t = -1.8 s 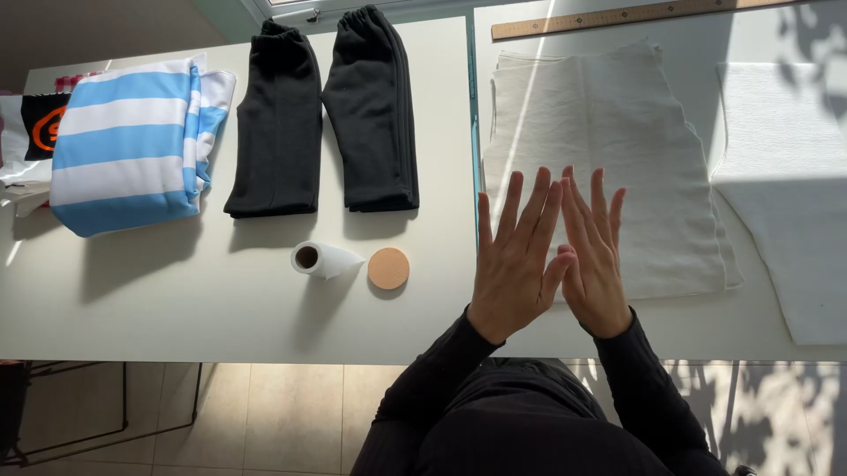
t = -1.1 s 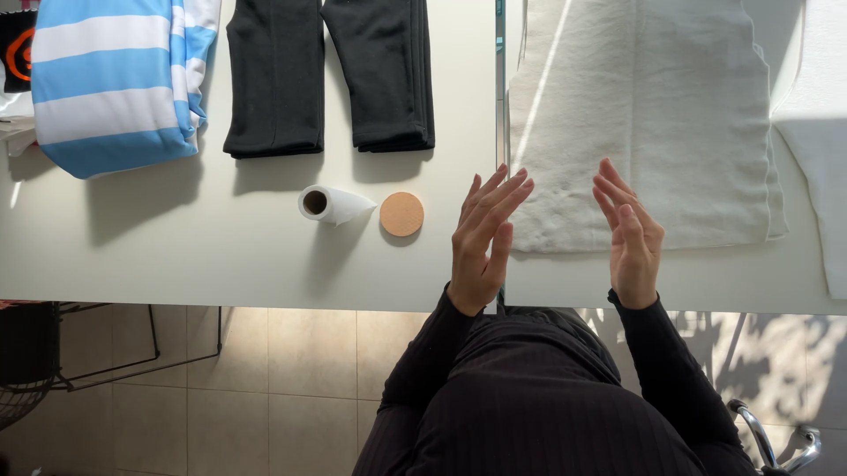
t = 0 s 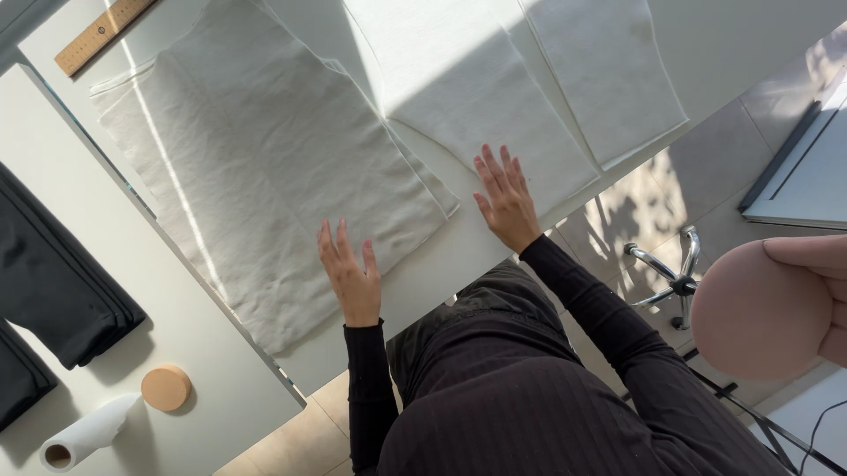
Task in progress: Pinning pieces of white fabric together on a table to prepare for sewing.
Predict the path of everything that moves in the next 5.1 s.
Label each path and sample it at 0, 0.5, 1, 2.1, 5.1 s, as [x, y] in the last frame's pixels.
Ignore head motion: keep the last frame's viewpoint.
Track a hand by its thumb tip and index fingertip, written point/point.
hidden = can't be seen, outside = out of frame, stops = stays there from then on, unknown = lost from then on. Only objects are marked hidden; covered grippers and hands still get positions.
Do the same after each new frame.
wide white fabric trouser piece: [463, 86] [463, 86] [447, 76] [382, 75] [382, 75]
left hand: [367, 240]/[340, 219] [417, 151]/[401, 127] [480, 58]/[464, 11] [450, 185]/[419, 163] outside
right hand: [474, 194]/[476, 156] [539, 126]/[548, 89] [578, 97]/[581, 62] outside outside

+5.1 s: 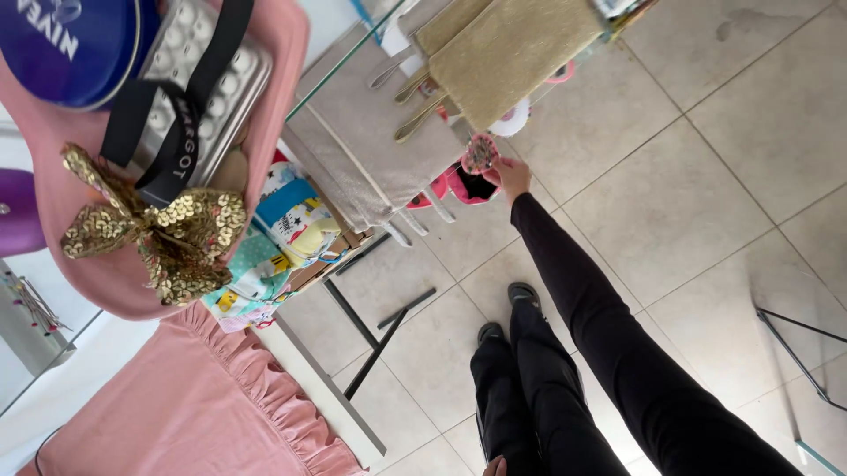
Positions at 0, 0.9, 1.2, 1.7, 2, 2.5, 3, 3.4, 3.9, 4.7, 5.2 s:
pink heart-shaped pin holder: [479, 155] outside outside outside outside outside outside stops
left hand: [515, 460]/[513, 453] outside outside outside outside outside outside outside outside outside outside
right hand: [494, 156]/[489, 159] outside outside outside outside outside outside outside outside outside outside

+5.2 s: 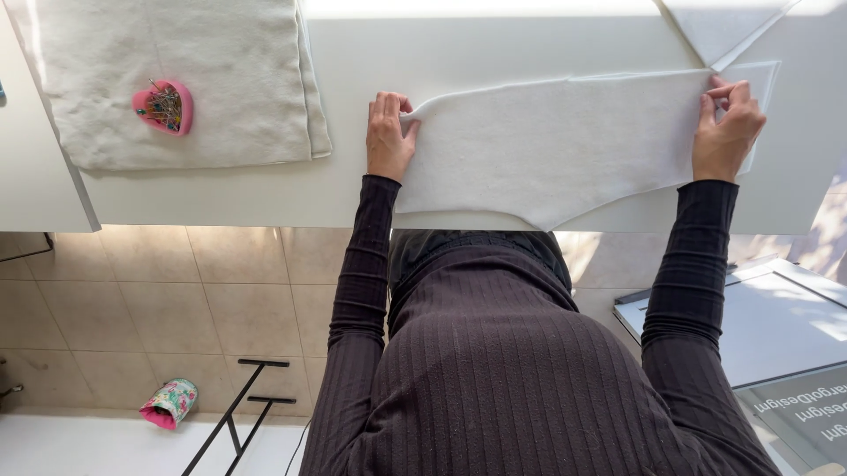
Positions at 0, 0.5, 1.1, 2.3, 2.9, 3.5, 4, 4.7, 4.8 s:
wide white fabric trouser piece: [549, 148] [552, 138] [552, 149] outside outside outside outside outside outside
narrow white fabric trouser piece: [725, 24] [725, 24] [725, 24] outside outside outside outside outside outside
wide white fabric trouser piece: [754, 93] [754, 93] [754, 93] outside hidden hidden hidden [517, 109] [517, 109]
narrow white fabric trouser piece: hidden hidden hidden outside hidden hidden [620, 82] stops
sewing pin with teal head: hidden hidden hidden hidden [678, 53] [665, 72] [655, 88] hidden hidden
left hand: [417, 122]/[407, 105] [408, 120]/[415, 111] [421, 148]/[408, 131] outside [524, 62]/[541, 9] [503, 172]/[506, 116] [499, 145]/[501, 120] [469, 77]/[469, 72] [498, 70]/[494, 48]
right hand: [707, 101]/[712, 100] [497, 107]/[504, 107] [625, 118]/[633, 111] [632, 61]/[644, 65] [634, 110]/[646, 114] [632, 113]/[643, 122] [635, 115]/[646, 125] [658, 51]/[672, 59] [628, 40]/[645, 48]

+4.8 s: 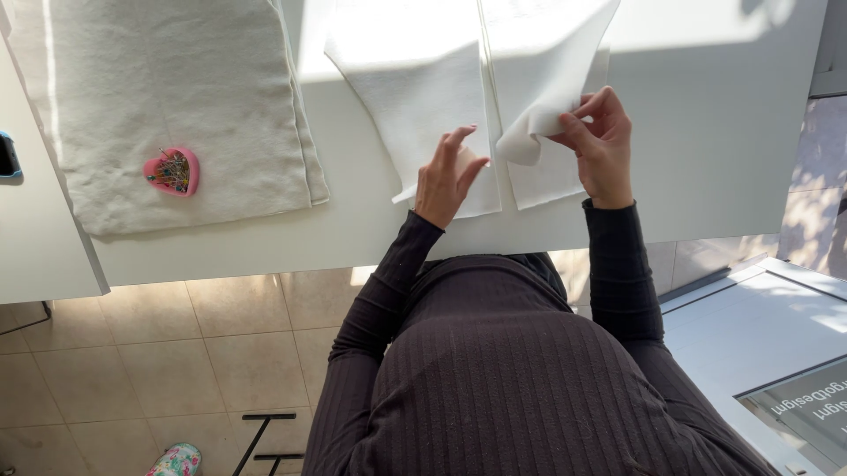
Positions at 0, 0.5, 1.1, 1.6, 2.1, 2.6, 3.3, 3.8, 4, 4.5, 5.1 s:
wide white fabric trouser piece: [408, 66] [214, 59] [290, 204] [233, 130] [334, 113] [526, 103] stops
narrow white fabric trouser piece: [549, 59] [81, 71] [203, 245] [279, 186] [397, 165] [444, 103] [488, 135] [490, 152] [495, 173] [498, 184] [481, 167]
wide white fabric trouser piece: [482, 188] [482, 188] outside outside [646, 71] stops
narrow white fabric trouser piece: [545, 182] [545, 182] outside outside outside outside hidden hidden hidden hidden hidden
left hand: [460, 142]/[454, 125] [146, 63]/[85, 45] [186, 227]/[171, 224] [313, 210]/[269, 173] [329, 118]/[330, 53] [298, 75]/[292, 77] [296, 193]/[308, 197] [354, 185]/[330, 149] [336, 191]/[307, 162] [322, 165]/[315, 176] [312, 159]/[303, 151]
right hand: [567, 113]/[583, 117] [464, 159]/[472, 161] outside [584, 8]/outside [418, 129]/outside [570, 102]/[570, 85] [642, 157]/[643, 149] [606, 144]/[652, 116] [625, 170]/[659, 151] [667, 150]/[664, 140] [625, 135]/[640, 123]

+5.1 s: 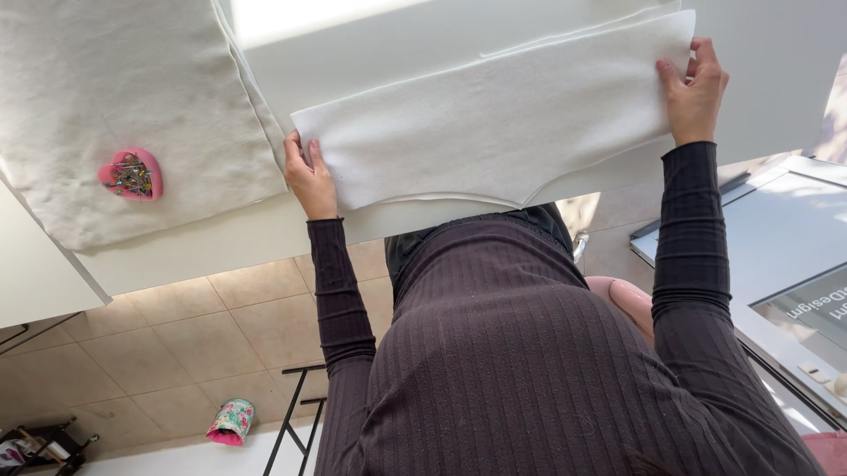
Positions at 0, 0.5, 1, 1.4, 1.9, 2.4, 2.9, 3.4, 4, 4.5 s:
narrow white fabric trouser piece: [496, 122] [494, 120] [496, 117] [511, 113] [508, 113] [508, 117] [503, 127] [498, 121] [524, 103] [525, 101]
left hand: [311, 137]/[299, 129] [304, 141]/[299, 134] [318, 135]/[304, 132] [354, 168]/[329, 151] [334, 149]/[322, 149] [329, 156]/[320, 151] [327, 158]/[317, 159] [428, 133]/[405, 101] [497, 119]/[494, 77] [495, 118]/[494, 73]
right hand: [660, 61]/[678, 44] [660, 44]/[676, 48] [663, 70]/[672, 57] [672, 80]/[682, 67] [670, 73]/[680, 64] [678, 81]/[683, 76] [671, 51]/[684, 42] [657, 83]/[688, 67] [675, 107]/[714, 56] [646, 71]/[658, 49]

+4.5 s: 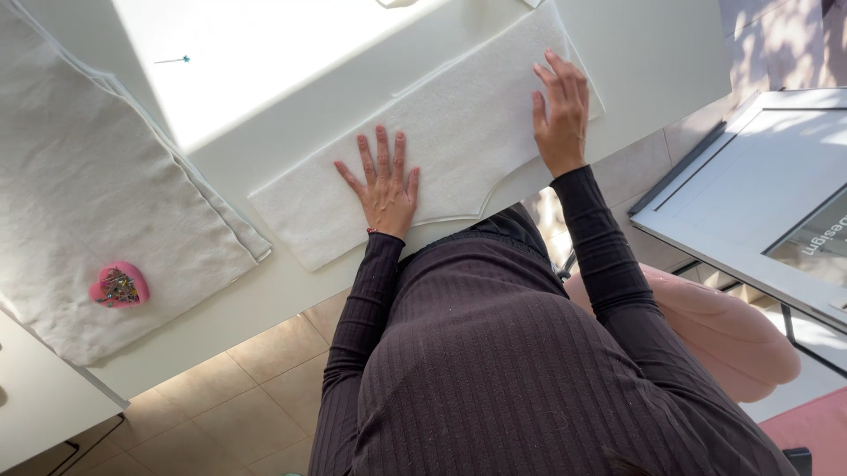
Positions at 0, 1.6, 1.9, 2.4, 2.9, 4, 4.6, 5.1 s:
wide white fabric trouser piece: [423, 100] [423, 100] [423, 100] [445, 173] [402, 167] [403, 131] [393, 119] [396, 115]
narrow white fabric trouser piece: [437, 148] [409, 177] [422, 160] [444, 173] [393, 177] [390, 176] stops
sewing pin with teal head: [173, 59] hidden hidden hidden hidden hidden [249, 185] [245, 182]
left hand: [417, 167]/[400, 134] [273, 206]/[270, 200] [278, 210]/[276, 205] [341, 204]/[320, 191] [437, 246]/[427, 239] [289, 165]/[286, 159] [288, 170]/[285, 164] [293, 168]/[289, 157]

